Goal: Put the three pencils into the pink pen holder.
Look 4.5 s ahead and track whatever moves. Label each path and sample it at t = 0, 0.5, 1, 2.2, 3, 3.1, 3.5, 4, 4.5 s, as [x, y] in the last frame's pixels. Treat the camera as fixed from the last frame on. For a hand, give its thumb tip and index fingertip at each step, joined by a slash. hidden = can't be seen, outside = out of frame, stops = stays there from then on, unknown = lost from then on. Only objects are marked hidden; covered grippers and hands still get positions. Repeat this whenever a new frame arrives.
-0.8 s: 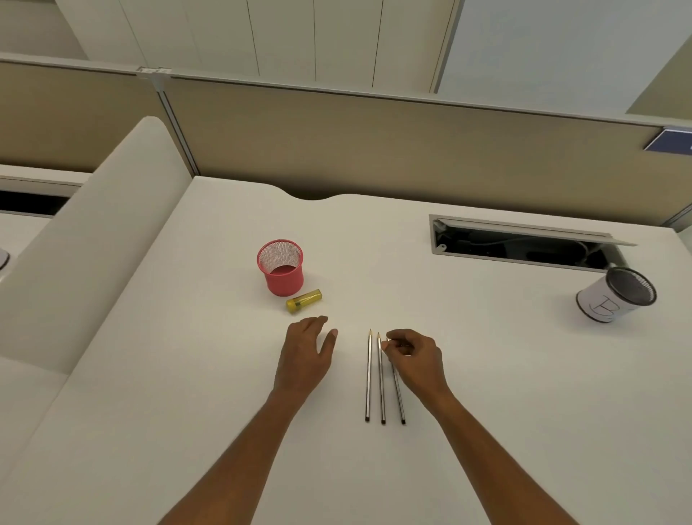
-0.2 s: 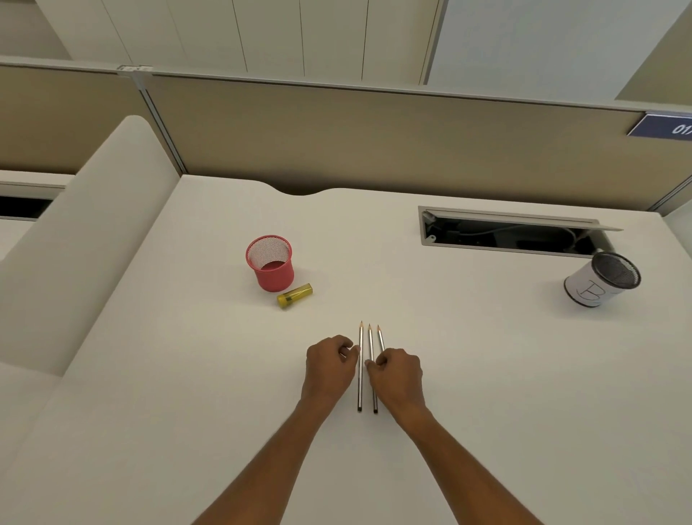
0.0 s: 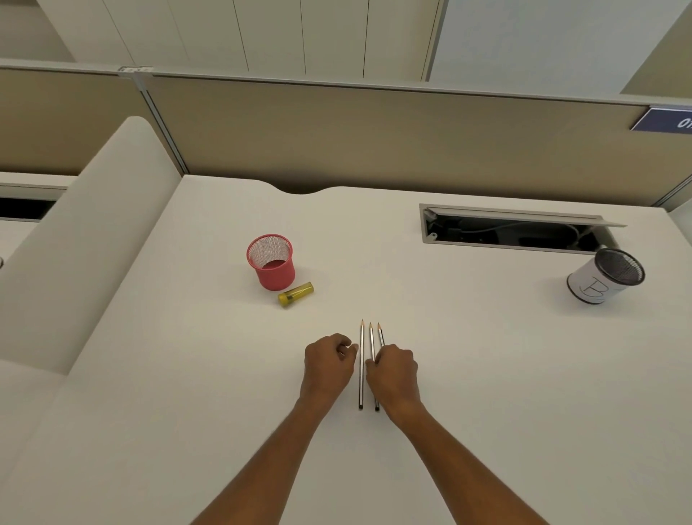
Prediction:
black and silver striped pencil: [361, 365] [361, 364] [361, 364] [274, 235] [254, 241] [257, 244] [257, 248] [256, 245] [260, 242]
black and silver striped pencil: [374, 367] [388, 353] [430, 359] [348, 279] [297, 208] [290, 206] [273, 229] [267, 242] [263, 242]
left hand: [354, 344]/[349, 343] [361, 344]/[353, 344] [366, 350]/[356, 348] [273, 233]/[266, 221] [251, 235]/[246, 235] [252, 238]/[246, 237] [255, 245]/[247, 245] [256, 241]/[252, 240] [258, 242]/[243, 239]
right hand: [373, 359]/[376, 370] [388, 351]/[394, 364] [430, 354]/[430, 363] [352, 280]/[348, 285] [301, 213]/[300, 214] [293, 210]/[292, 211] [273, 232]/[278, 229] [266, 245]/[274, 246] [273, 247]/[278, 243]

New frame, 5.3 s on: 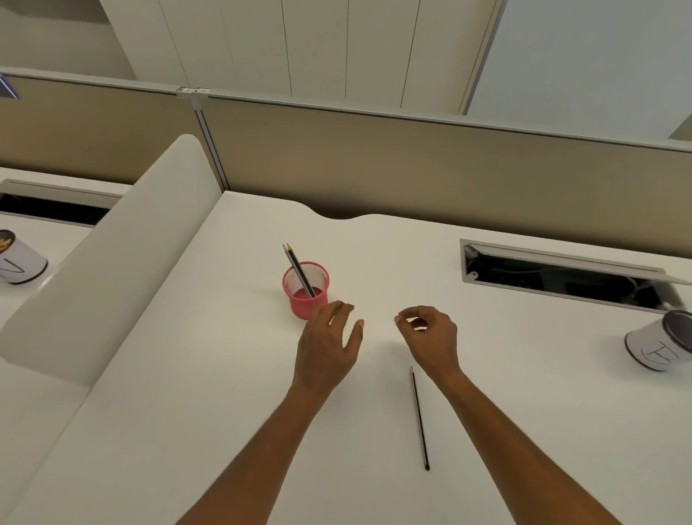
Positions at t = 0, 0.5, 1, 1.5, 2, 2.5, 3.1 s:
black and silver striped pencil: [419, 419] [419, 419] [421, 425] [403, 352] [338, 241] [305, 269] [297, 266]
left hand: [357, 323]/[349, 309] [357, 378]/[344, 351] [357, 377]/[344, 349] stops
right hand: [401, 318]/[400, 317] [411, 387]/[418, 379] [419, 404]/[420, 412] [391, 333]/[398, 337] [339, 231]/[342, 221] [303, 264]/[302, 260] [296, 268]/[297, 267]

